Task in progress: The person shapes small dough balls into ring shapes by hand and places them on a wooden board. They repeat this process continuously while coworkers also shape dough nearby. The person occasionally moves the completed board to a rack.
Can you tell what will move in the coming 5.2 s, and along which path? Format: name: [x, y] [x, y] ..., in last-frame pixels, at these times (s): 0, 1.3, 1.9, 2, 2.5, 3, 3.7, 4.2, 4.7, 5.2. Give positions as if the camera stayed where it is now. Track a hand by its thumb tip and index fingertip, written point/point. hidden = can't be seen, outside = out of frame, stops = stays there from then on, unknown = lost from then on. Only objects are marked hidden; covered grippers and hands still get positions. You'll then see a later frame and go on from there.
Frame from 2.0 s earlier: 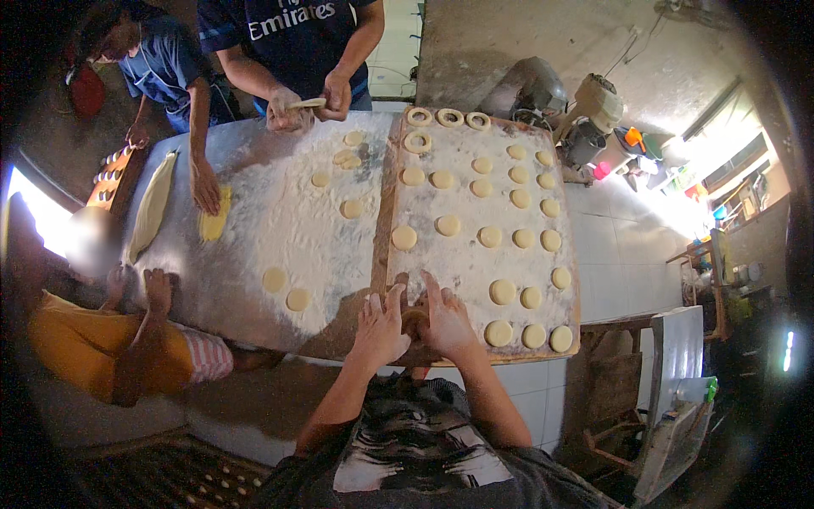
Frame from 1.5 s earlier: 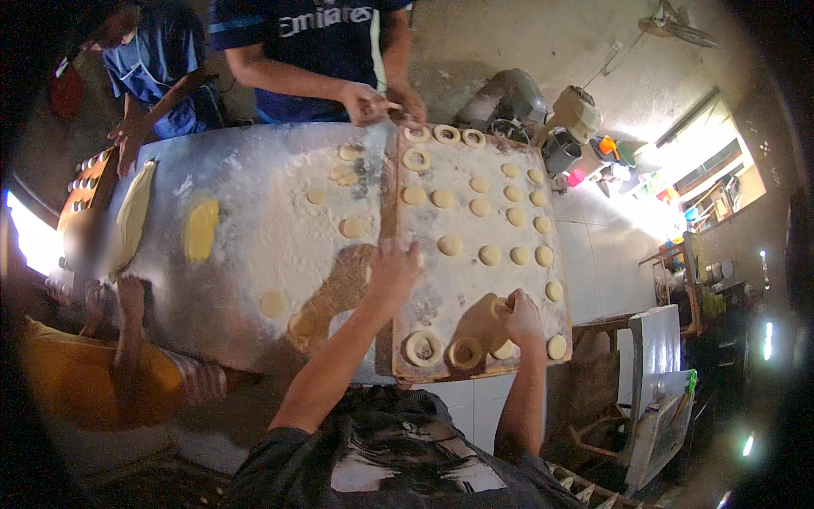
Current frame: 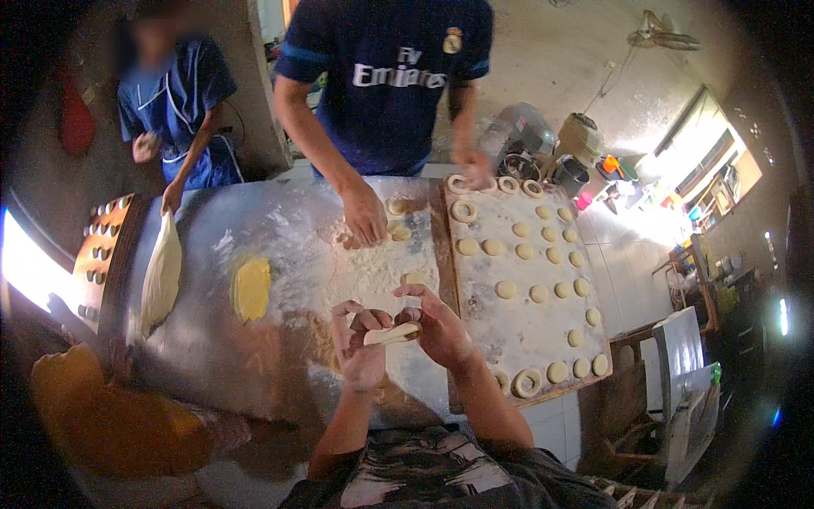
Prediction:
dough piece: hidden [337, 329] [337, 329] [337, 329] [337, 329] [340, 332] [335, 336] [400, 339] [509, 347] [558, 342]
dough piece: [390, 335] [549, 350] [523, 341] [508, 345] [487, 343] stops
left hand: [366, 323]/[362, 308] [500, 333]/[500, 327] [503, 318]/[489, 307] [490, 308]/[470, 296] [440, 344]/[423, 308] [342, 345]/[334, 342] [334, 331]/[312, 315] [384, 330]/[387, 325] [486, 331]/[486, 328] [540, 327]/[533, 324]
right hand: [410, 314]/[397, 294] [532, 321]/[512, 301] [509, 310]/[497, 292] [495, 305]/[500, 286] [455, 330]/[452, 303] [345, 333]/[340, 313] [340, 333]/[344, 287] [410, 327]/[391, 297] [538, 327]/[503, 305] [569, 324]/[540, 300]

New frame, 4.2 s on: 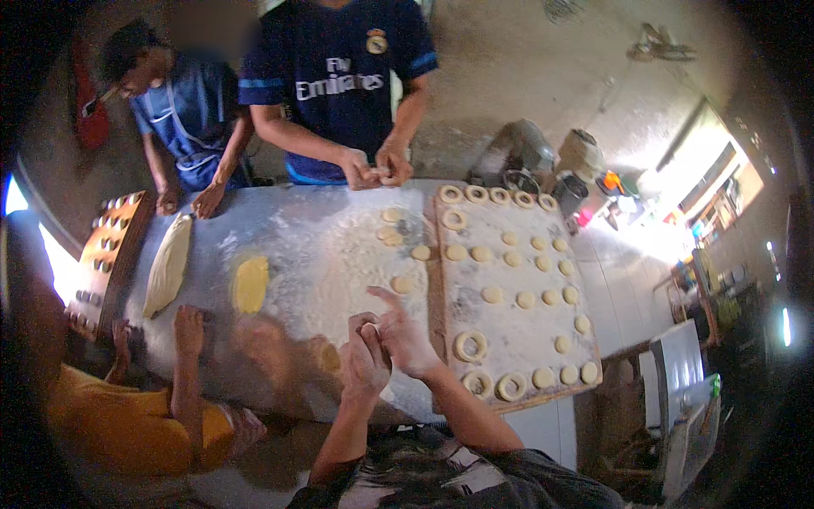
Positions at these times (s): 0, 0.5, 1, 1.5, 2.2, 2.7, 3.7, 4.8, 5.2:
dough piece: [378, 331] [486, 344] [539, 342] [504, 339] [508, 347] stops
dough piece: [562, 345] [562, 345] [562, 345] [562, 345] [562, 344] [389, 315] [350, 306] [533, 327] [560, 348]
dough piece: [543, 378] [543, 378] [543, 378] [543, 378] [541, 370] [367, 333] hidden [328, 326] [328, 326]
left hand: [365, 323]/[370, 321] [464, 329]/[465, 326] [520, 328]/[514, 325] [492, 344]/[480, 309] [543, 379]/[540, 368] [386, 338]/[376, 322] [341, 306]/[330, 284] [513, 322]/[514, 325] [559, 334]/[554, 330]
right hand: [386, 319]/[373, 293] [515, 326]/[482, 304] [549, 325]/[522, 303] [503, 338]/[522, 300] [560, 351]/[566, 343] [394, 317]/[393, 300] [367, 303]/[361, 279] [562, 323]/[538, 314] [579, 326]/[559, 315]

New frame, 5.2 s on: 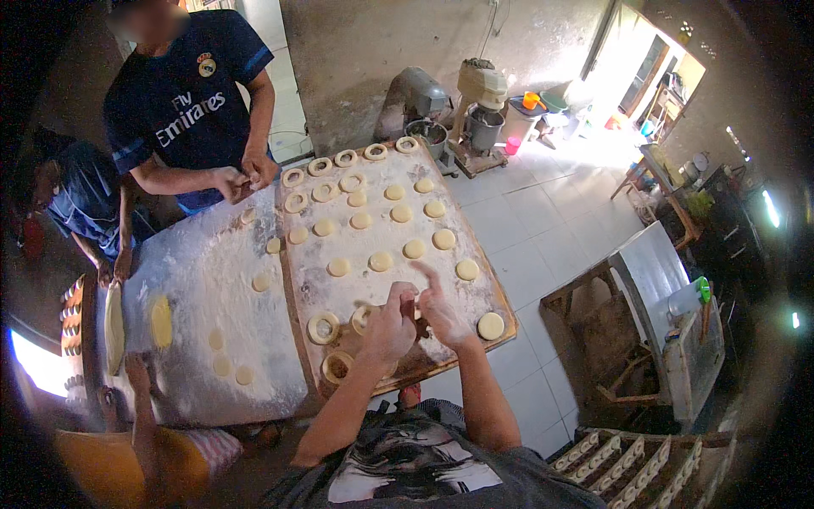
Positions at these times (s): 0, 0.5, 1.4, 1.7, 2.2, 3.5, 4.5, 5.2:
dough piece: [417, 312] [407, 296] [407, 304] stops
dough piece: [454, 336] [454, 336] [337, 318] [221, 337] hidden [236, 340] stops
dough piece: [491, 326] [491, 326] [365, 297] [239, 303] [202, 310] [342, 324] [421, 342] [421, 342]
dough piece: [243, 374] [243, 374] [243, 374] [243, 374] [243, 374] [243, 374] [243, 374] [270, 369]
left hand: [410, 296]/[409, 292] [400, 297]/[379, 263] [344, 326]/[343, 312] [239, 334]/[229, 322] [219, 314]/[218, 307] [339, 304]/[344, 309] [416, 310]/[393, 287] [293, 381]/[274, 373]
right hand: [432, 282]/[414, 271] [411, 291]/[433, 257] [363, 305]/[366, 284] [250, 303]/[251, 292] [217, 307]/[219, 285] [357, 297]/[354, 289] [437, 311]/[462, 292] [278, 362]/[277, 354]

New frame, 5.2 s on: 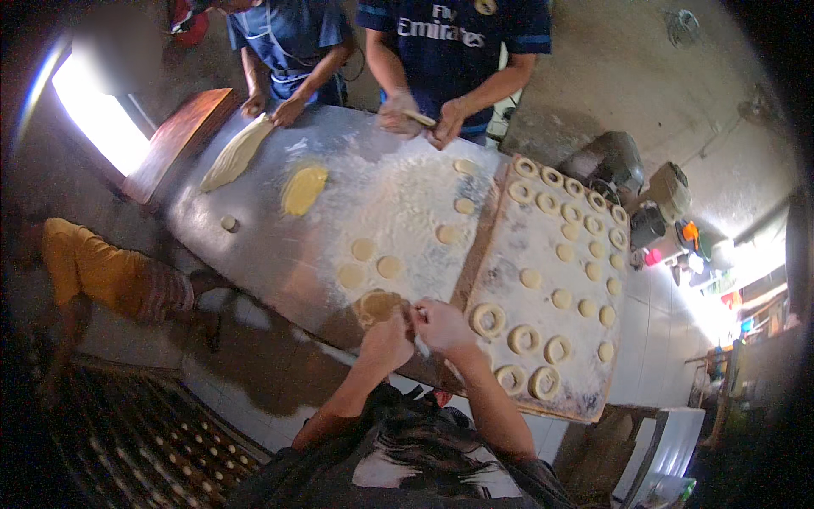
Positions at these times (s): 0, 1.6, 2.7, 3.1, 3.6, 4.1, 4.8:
dough piece: [390, 266] [390, 266] [390, 266] [390, 266] [400, 268] [375, 256] [376, 269]
dough piece: [410, 318] [483, 309] [588, 387] [581, 382] [575, 392] stops
left hand: [414, 339]/[398, 318] [474, 293]/[476, 281] [594, 370]/[602, 345] [571, 385]/[592, 357] [394, 297]/[383, 275] [379, 273]/[377, 259] [377, 266]/[376, 249]
right hand: [419, 316]/[420, 306] [496, 298]/[494, 277] [596, 376]/[605, 371] [574, 384]/[602, 369] [410, 267]/[419, 260] [388, 269]/[395, 247] [398, 254]/[404, 235]

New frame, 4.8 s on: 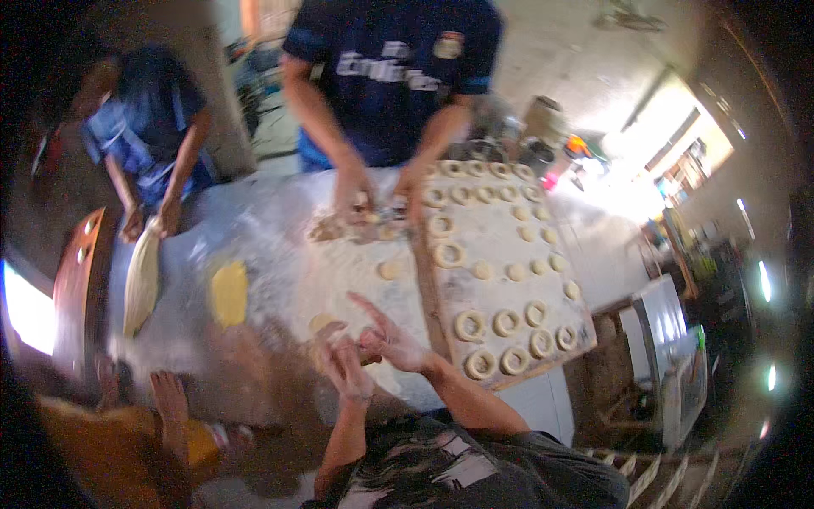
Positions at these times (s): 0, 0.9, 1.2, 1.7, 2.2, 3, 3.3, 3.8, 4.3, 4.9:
dough piece: [365, 347] [584, 344] [597, 334] [587, 331] stops
dough piece: [572, 290] [572, 290] [572, 290] [572, 290] [553, 276] [330, 349] [316, 342] [354, 330] [510, 295] [579, 288]
left hand: [357, 341]/[344, 324] [582, 324]/[579, 310] [607, 307]/[597, 299] [576, 323]/[576, 289] [442, 344]/[434, 327] [345, 355]/[329, 343] [330, 342]/[315, 323] [326, 324]/[335, 322] [482, 292]/[479, 290] [570, 282]/[562, 269]
right hand: [373, 321]/[360, 296] [598, 322]/[584, 305] [616, 313]/[604, 304] [579, 323]/[591, 307] [527, 285]/[531, 278] [343, 344]/[336, 316] [331, 336]/[323, 308] [350, 316]/[335, 288] [512, 281]/[488, 264] [574, 276]/[566, 275]

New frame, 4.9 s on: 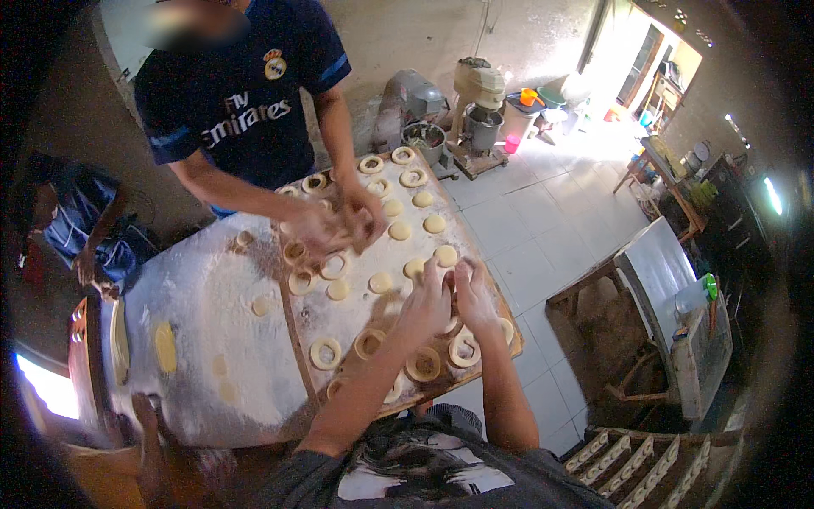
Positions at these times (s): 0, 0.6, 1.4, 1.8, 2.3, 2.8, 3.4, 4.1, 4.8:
dough piece: [450, 290] [448, 313] stops
dough piece: [445, 256] [458, 253] [235, 349] [218, 357] [218, 356] [338, 306] [463, 291] [477, 281] [456, 281]
dough piece: [415, 267] [418, 265] [302, 346] [254, 378] stops
left hand: [447, 282]/[437, 266] [432, 267]/[421, 251] [232, 368]/[224, 360] [207, 356]/[194, 348] [183, 353]/[193, 335] [330, 293]/[333, 289] [466, 281]/[464, 270] [471, 281]/[465, 250] [441, 292]/[453, 254]
right hand: [459, 271]/[465, 266] [465, 263]/[477, 246] [235, 353]/[238, 346] [208, 350]/[204, 321] [203, 330]/[201, 315] [342, 292]/[337, 265] [474, 267]/[464, 251] [478, 286]/[503, 250] [455, 292]/[472, 253]

